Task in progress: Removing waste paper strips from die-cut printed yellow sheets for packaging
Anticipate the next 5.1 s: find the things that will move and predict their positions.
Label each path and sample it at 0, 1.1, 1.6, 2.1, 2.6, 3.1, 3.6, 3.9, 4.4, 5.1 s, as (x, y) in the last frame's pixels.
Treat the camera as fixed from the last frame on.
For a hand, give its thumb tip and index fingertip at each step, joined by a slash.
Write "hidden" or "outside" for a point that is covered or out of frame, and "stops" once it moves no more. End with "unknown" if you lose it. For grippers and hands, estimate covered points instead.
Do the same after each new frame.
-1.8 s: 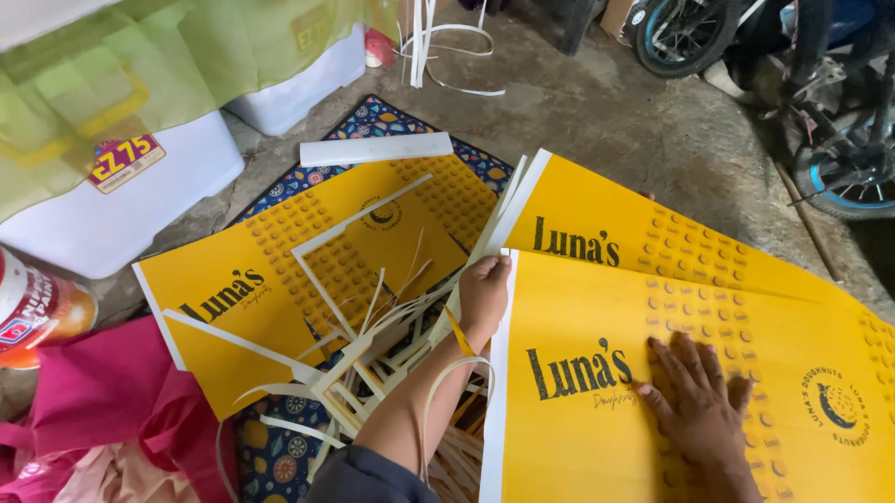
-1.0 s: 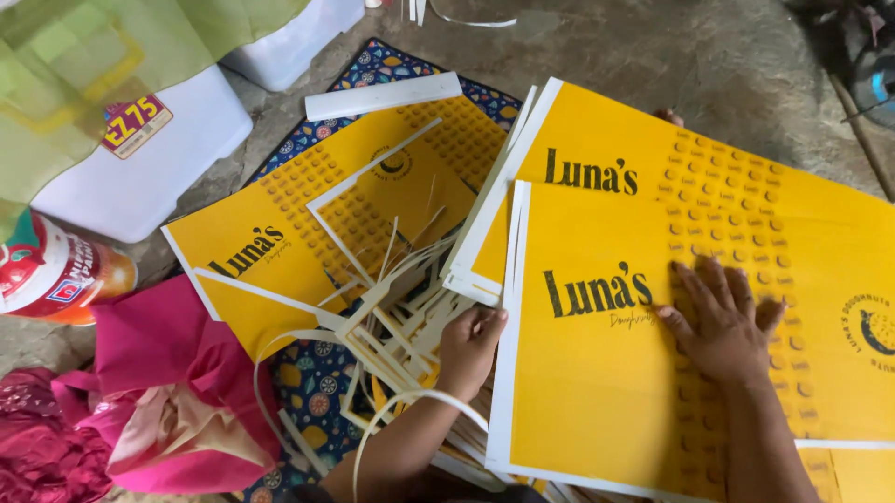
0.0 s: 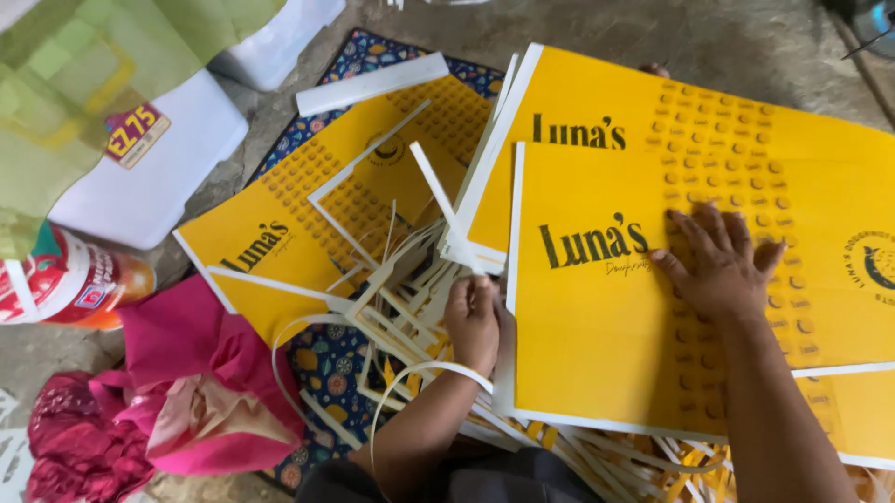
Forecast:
yellow printed die-cut sheet: (727, 300) (715, 293) (712, 291) (729, 293) (735, 275) (748, 273) (747, 272) (745, 270) (736, 267) (727, 263)
white waste paper border strip: (501, 321) (501, 323) (502, 319) (500, 314) (490, 274) (491, 267) (491, 271) (491, 272) (483, 273) (491, 276)
left hand: (483, 280)/(489, 282) (519, 394)/(511, 384) (517, 394)/(512, 385) (510, 384)/(508, 375) (493, 318)/(487, 320) (486, 315)/(477, 333) (485, 316)/(484, 332) (487, 315)/(486, 329) (483, 312)/(486, 324) (492, 325)/(490, 336)
right hand: (655, 251)/(675, 213) (653, 248)/(670, 209) (652, 246)/(672, 208) (651, 243)/(673, 207) (613, 279)/(639, 229) (612, 272)/(638, 224) stops

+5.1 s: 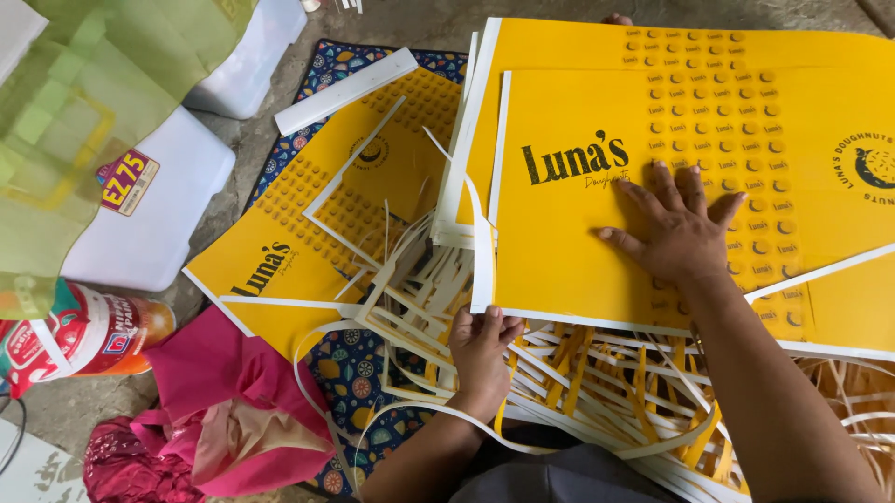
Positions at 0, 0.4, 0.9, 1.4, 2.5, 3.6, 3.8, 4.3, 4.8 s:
yellow printed die-cut sheet: (716, 203) (719, 203) (720, 203) (721, 202) (719, 200) (727, 178) (738, 175) (760, 185) (747, 177)
white waste paper border strip: (484, 258) (479, 259) (483, 260) (480, 260) (489, 257) (487, 269) (494, 287) (641, 307) (632, 323)
left hand: (493, 307)/(494, 317) (488, 305)/(491, 314) (508, 310)/(502, 324) (489, 304)/(484, 319) (498, 300)/(492, 305) (500, 306)/(499, 315) (490, 302)/(437, 262) (629, 218)/(623, 178) (628, 217)/(623, 178)
right hand: (600, 230)/(621, 179) (601, 228)/(621, 177) (597, 229)/(621, 180) (599, 228)/(618, 178) (590, 233)/(614, 184) (582, 221)/(605, 167) (633, 207)/(634, 201) (632, 298)/(612, 320) (631, 315)/(614, 334)

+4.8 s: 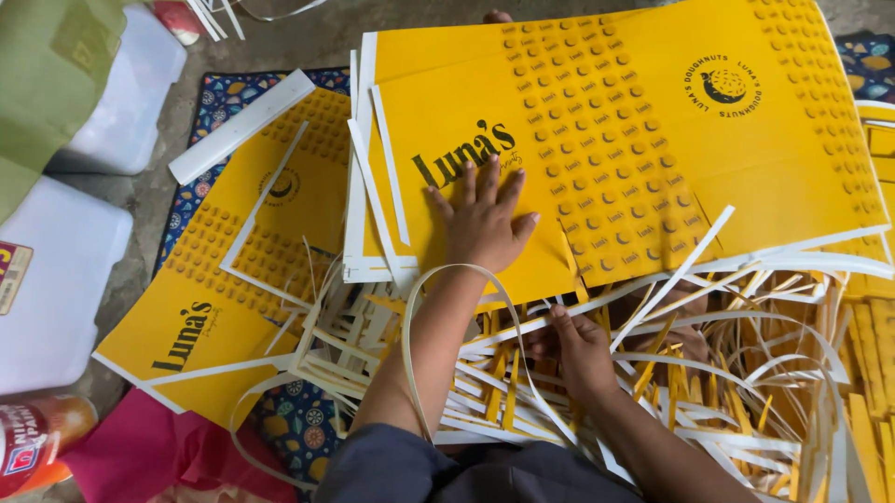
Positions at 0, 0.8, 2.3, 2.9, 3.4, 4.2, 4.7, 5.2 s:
yellow printed die-cut sheet: (629, 156) (643, 219) (639, 222) (597, 235) (575, 226) (570, 223) (556, 225) (518, 231)
white waste paper border strip: (557, 316) (668, 352) (686, 371) (718, 392) (682, 386) (704, 395) (733, 409) (701, 447)
left hand: (531, 213)/(521, 173) (569, 215)/(560, 176) (656, 233)/(645, 177) (564, 250)/(566, 191) (696, 238)/(686, 182) (695, 243)/(683, 184) (679, 247)/(671, 187) (680, 217)/(651, 156)
right hand: (557, 306)/(546, 327) (668, 333)/(650, 344) (679, 366)/(659, 371) (699, 395)/(664, 393) (659, 376)/(634, 395) (690, 384)/(672, 399) (724, 411)/(669, 407) (712, 442)/(694, 447)

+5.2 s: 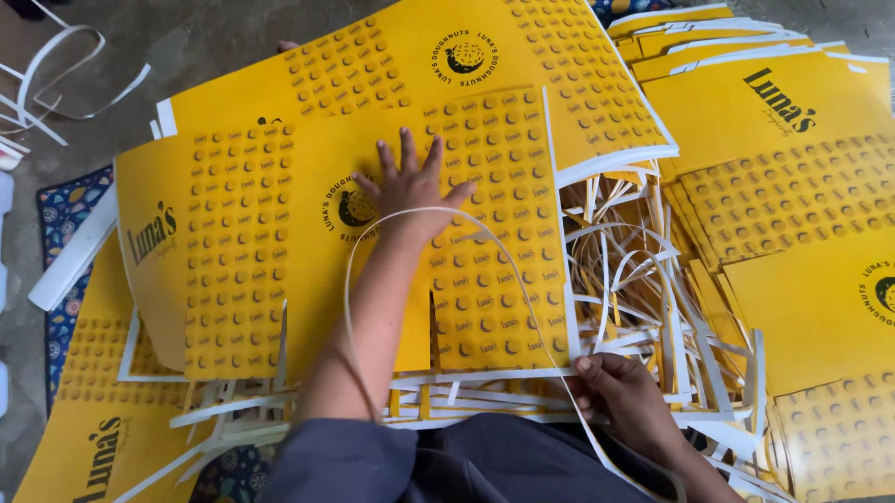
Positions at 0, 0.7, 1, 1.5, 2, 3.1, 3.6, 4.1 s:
yellow printed die-cut sheet: (343, 245) (335, 241) (324, 234) (315, 217) (315, 214) (309, 197) stops
white waste paper border strip: (566, 370) (568, 364) (571, 372) (559, 327) (529, 270) (537, 270) (533, 268) (547, 240)
left hand: (474, 181)/(437, 136) (478, 177)/(438, 137) (476, 182)/(442, 137) (470, 212)/(453, 157) (469, 212)/(452, 162) (470, 222)/(458, 165) stops
right hand: (581, 361)/(572, 372) (573, 367)/(570, 388) (580, 379)/(577, 400) (584, 345)/(572, 357) (522, 282)/(529, 305) (525, 297)/(535, 320) (517, 298)/(519, 316) (554, 247)/(544, 273)

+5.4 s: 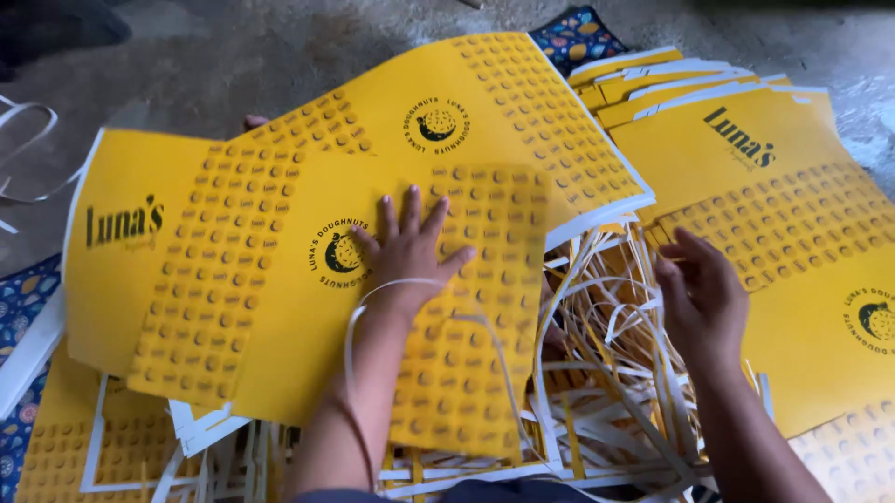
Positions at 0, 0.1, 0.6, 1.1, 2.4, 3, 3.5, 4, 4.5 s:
yellow printed die-cut sheet: (305, 286) (301, 276) (313, 271) (338, 260) (811, 286) (820, 282) (820, 282) (820, 282) hidden
left hand: (474, 249)/(444, 197) (473, 213)/(436, 171) (507, 414)/(492, 328) (553, 399)/(555, 359) (638, 385)/(669, 348) (633, 376)/(659, 338) (569, 333)/(573, 295) (328, 403)/(273, 367) (282, 422)/(232, 392)
right hand: (664, 260)/(679, 234) (650, 290)/(651, 270) (584, 334)/(586, 300) (608, 326)/(597, 313) outside (781, 352)/(806, 329) (763, 360)/(785, 328) (687, 263)/(693, 224) (404, 347)/(364, 316)

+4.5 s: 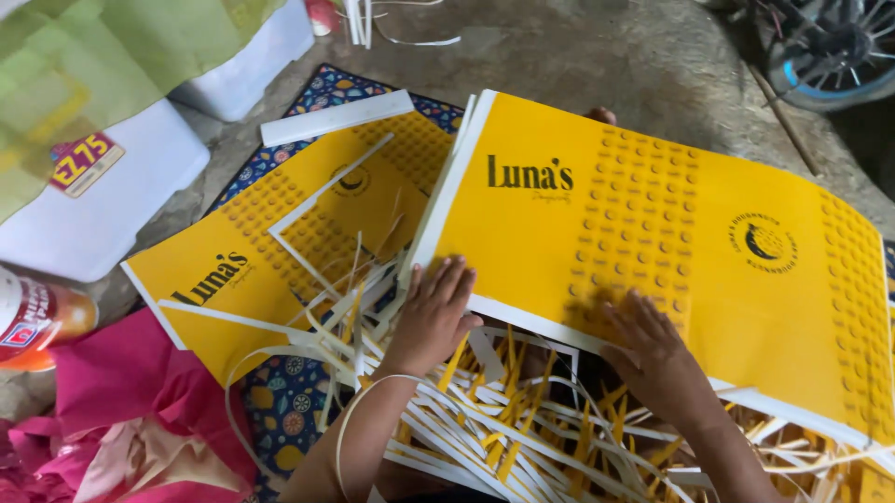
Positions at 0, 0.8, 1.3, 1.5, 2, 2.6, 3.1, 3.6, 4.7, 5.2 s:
yellow printed die-cut sheet: (671, 251) (670, 234) (679, 276) (680, 275) (683, 290) (675, 284) (681, 296) (687, 296) (699, 294) (705, 301)
left hand: (481, 321)/(473, 272) (470, 272)/(472, 278) (462, 319)/(458, 278) (485, 311)/(477, 273) (466, 238)/(456, 207) (469, 209)/(457, 188) (464, 210)/(463, 211) (451, 213)/(448, 213) (481, 294)/(461, 257) (485, 333)/(470, 324)
right hand: (606, 357)/(603, 310) (695, 307)/(684, 312) (734, 390)/(724, 382) (727, 387)/(721, 361) (575, 285)/(581, 244) (576, 290)/(577, 248) (569, 285)/(578, 244) (572, 284)/(580, 244) (572, 278)/(583, 241) (577, 272)/(587, 239)

